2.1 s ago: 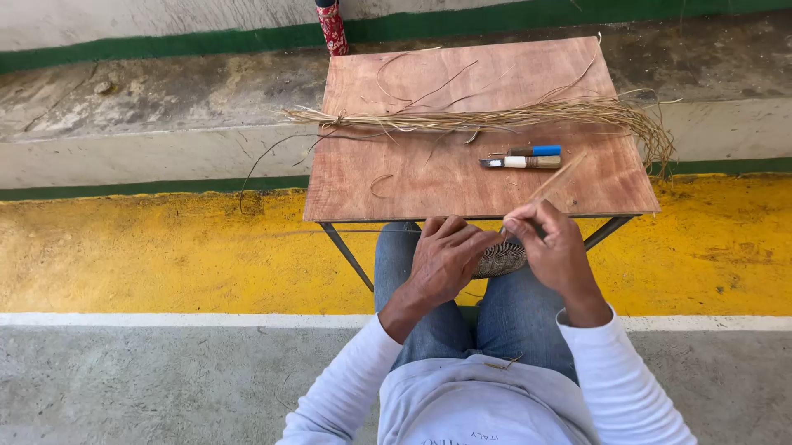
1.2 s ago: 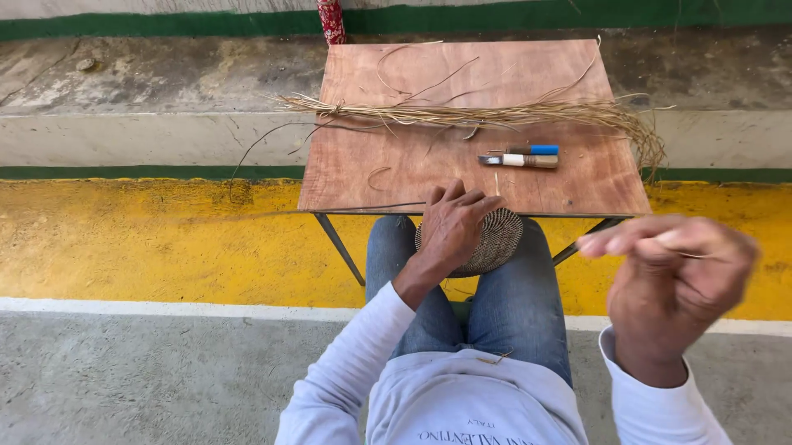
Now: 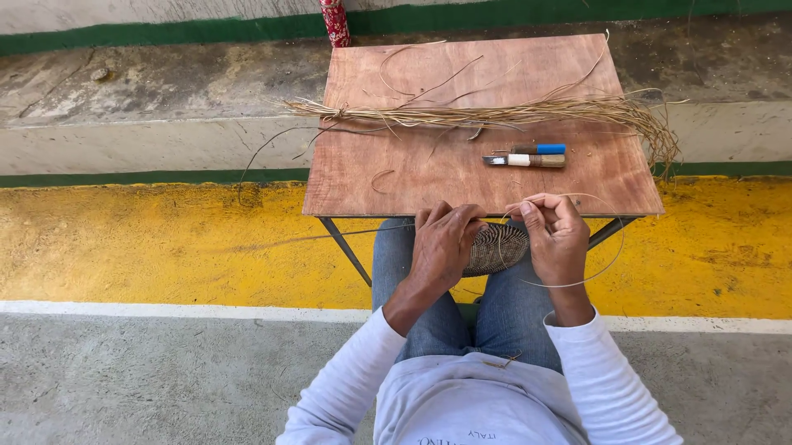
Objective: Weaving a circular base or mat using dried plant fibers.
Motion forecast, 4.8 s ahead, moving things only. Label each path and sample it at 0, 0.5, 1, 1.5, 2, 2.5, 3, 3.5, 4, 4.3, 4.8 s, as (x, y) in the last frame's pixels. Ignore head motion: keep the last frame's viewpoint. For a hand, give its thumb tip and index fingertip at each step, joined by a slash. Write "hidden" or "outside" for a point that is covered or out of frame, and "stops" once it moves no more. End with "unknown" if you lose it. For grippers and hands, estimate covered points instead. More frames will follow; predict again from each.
round woven fiber mat: (488, 248) (490, 250) (493, 259) (493, 264) (494, 264) (492, 259) (491, 255) stops
pale weaving fiber strand: (606, 262) (607, 273) (620, 288) (620, 299) (616, 301) (530, 224) (568, 197) (505, 195) (537, 261) (674, 301) (571, 218)
left hand: (483, 225)/(482, 215) (485, 230)/(485, 221) (486, 251)/(484, 242) (484, 262)/(482, 252) (484, 263)/(482, 253) (483, 254)/(488, 240) (484, 245)/(491, 232) (473, 244)/(498, 222) (477, 240)/(500, 218) (475, 242)/(497, 223) (479, 244)/(484, 231)
right hand: (527, 203)/(529, 201) (527, 210)/(529, 208) (531, 227)/(530, 223) (526, 236)/(526, 234) (522, 242)/(525, 239) (507, 245)/(501, 244) (517, 231)/(521, 228) (510, 228)/(512, 216) (600, 251)/(606, 257) (759, 303)/(760, 310) (533, 222)/(529, 211)

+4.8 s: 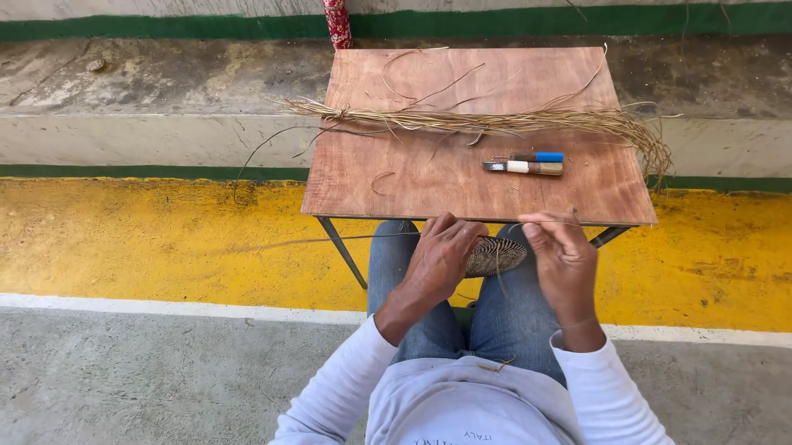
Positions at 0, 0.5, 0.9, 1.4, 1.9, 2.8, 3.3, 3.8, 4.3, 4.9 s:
round woven fiber mat: (486, 256) (483, 256) (482, 258) (482, 259) (477, 266) (488, 261) (501, 265) stops
pale weaving fiber strand: (569, 222) (603, 288) (604, 288) (603, 291) (590, 271) (603, 230) (598, 205) (510, 194) (515, 210) (745, 413)
left hand: (479, 246)/(484, 232) (476, 242)/(476, 230) (477, 245)/(475, 233) (477, 246)/(475, 235) (479, 260)/(456, 244) (485, 244)/(483, 236) (491, 255)/(505, 241) (482, 255)/(517, 234) (493, 252)/(519, 233) (482, 251)/(509, 232)
right hand: (532, 225)/(528, 214) (518, 225)/(516, 222) (518, 224)/(516, 223) (515, 229)/(512, 227) (495, 256)/(493, 250) (511, 257)/(507, 244) (528, 237)/(535, 233) (522, 235)/(530, 224) (584, 254)/(587, 249) (732, 283)/(727, 274)

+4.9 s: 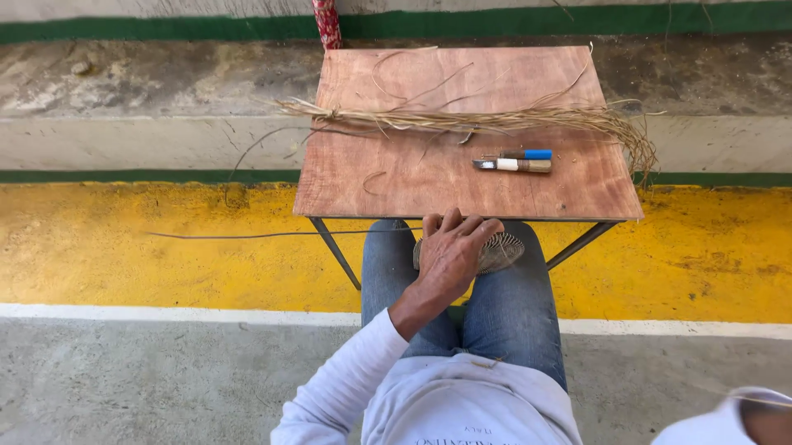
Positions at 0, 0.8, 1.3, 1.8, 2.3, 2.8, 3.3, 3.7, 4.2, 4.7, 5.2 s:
pale weaving fiber strand: (730, 393) (590, 278) (595, 274) (603, 262) (519, 222) (518, 220) (500, 194) (513, 199) (679, 311) (579, 293) (593, 282)
left hand: (475, 245)/(501, 226) (482, 242)/(489, 224) (484, 242)/(489, 232) (487, 241)/(495, 229) (495, 235)/(506, 221) (502, 250)/(519, 233) (489, 245)/(512, 226) (490, 250)/(515, 229) (483, 244)/(505, 229) (486, 245)/(497, 226) (486, 244)/(493, 235)
right hand: (715, 268)/(710, 260) (507, 230)/(504, 225) (509, 229)/(504, 224) (521, 220)/(511, 222) (526, 233)/(526, 222) (526, 225)/(531, 221) (506, 244)/(518, 236) (549, 244)/(557, 243) (661, 259)/(651, 251) (528, 225)/(523, 217) (512, 236)/(511, 230)

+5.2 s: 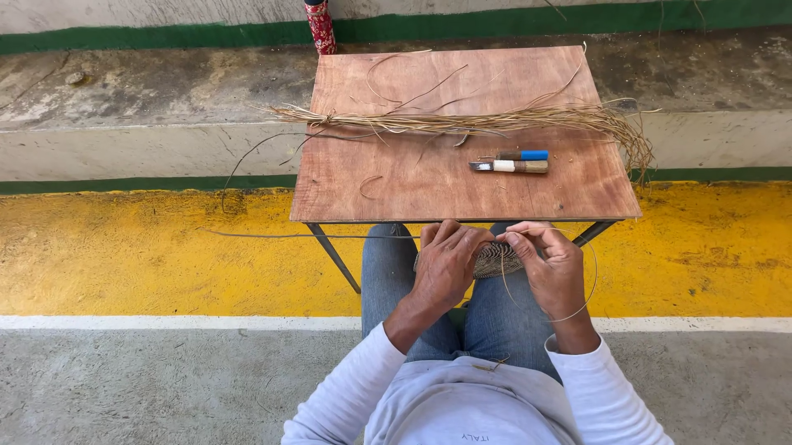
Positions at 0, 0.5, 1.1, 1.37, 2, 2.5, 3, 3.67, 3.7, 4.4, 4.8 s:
pale weaving fiber strand: (593, 282) (590, 290) (597, 253) (584, 236) (506, 193) (507, 211) (545, 239) (590, 272) (590, 272) stops
left hand: (485, 246)/(491, 236) (484, 247)/(492, 237) (491, 244)/(498, 228) (495, 239)/(504, 223) (484, 251)/(514, 227) (489, 250)/(514, 226) (488, 248)/(507, 226) (492, 246)/(494, 229) stops
right hand: (510, 237)/(509, 231) (510, 241)/(507, 234) (515, 233)/(507, 229) (516, 244)/(524, 235) (516, 232)/(523, 220) (560, 257)/(563, 256) unknown

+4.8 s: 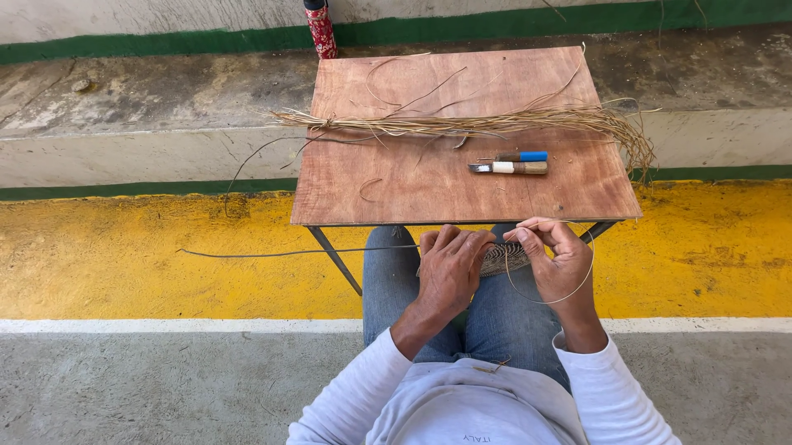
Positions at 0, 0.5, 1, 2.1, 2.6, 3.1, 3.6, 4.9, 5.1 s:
pale weaving fiber strand: (584, 277) (591, 254) (592, 246) (581, 240) (542, 194) (502, 203) (517, 196) (584, 272) (583, 275)
left hand: (491, 250)/(492, 237) (492, 252)/(492, 239) (492, 254)/(493, 241) (494, 254)/(496, 241) (494, 255)/(502, 243) (485, 255)/(512, 230) (494, 250)/(518, 224) (493, 250)/(493, 238) (492, 251)/(492, 236)
right hand: (520, 233)/(519, 229) (513, 236)/(509, 236) (513, 239)/(509, 239) (514, 241)/(505, 240) (522, 236)/(527, 233) (517, 242)/(525, 231) (517, 271)/(536, 260) (533, 226)/(530, 221) (532, 225)/(529, 220)

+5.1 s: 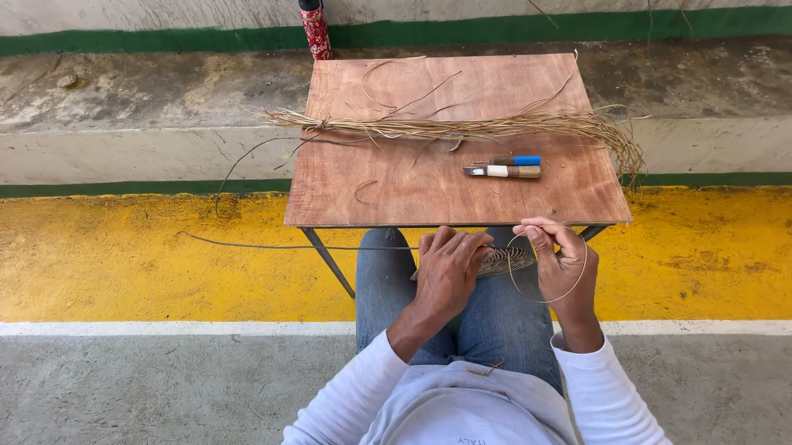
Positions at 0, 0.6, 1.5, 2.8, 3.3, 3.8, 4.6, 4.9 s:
round woven fiber mat: (488, 262) (489, 263) (489, 263) (492, 273) (471, 277) (500, 270) (503, 264) (482, 265)
pale weaving fiber strand: (579, 277) (587, 263) (574, 271) (569, 297) (554, 259) (566, 216) (534, 261) (547, 238)
left hand: (490, 252)/(489, 237) (492, 255)/(491, 246) (493, 257)/(492, 246) (492, 276)/(487, 264) (490, 298)/(477, 295) (502, 261)/(500, 252) (514, 242)/(505, 237) (513, 244)/(508, 239)
right hand: (530, 227)/(527, 222) (522, 234)/(517, 231) (511, 240)/(510, 233) (509, 263)/(500, 262) (508, 288)/(510, 278) (523, 267)/(524, 255) (535, 273)/(546, 267) (525, 257)/(528, 244)

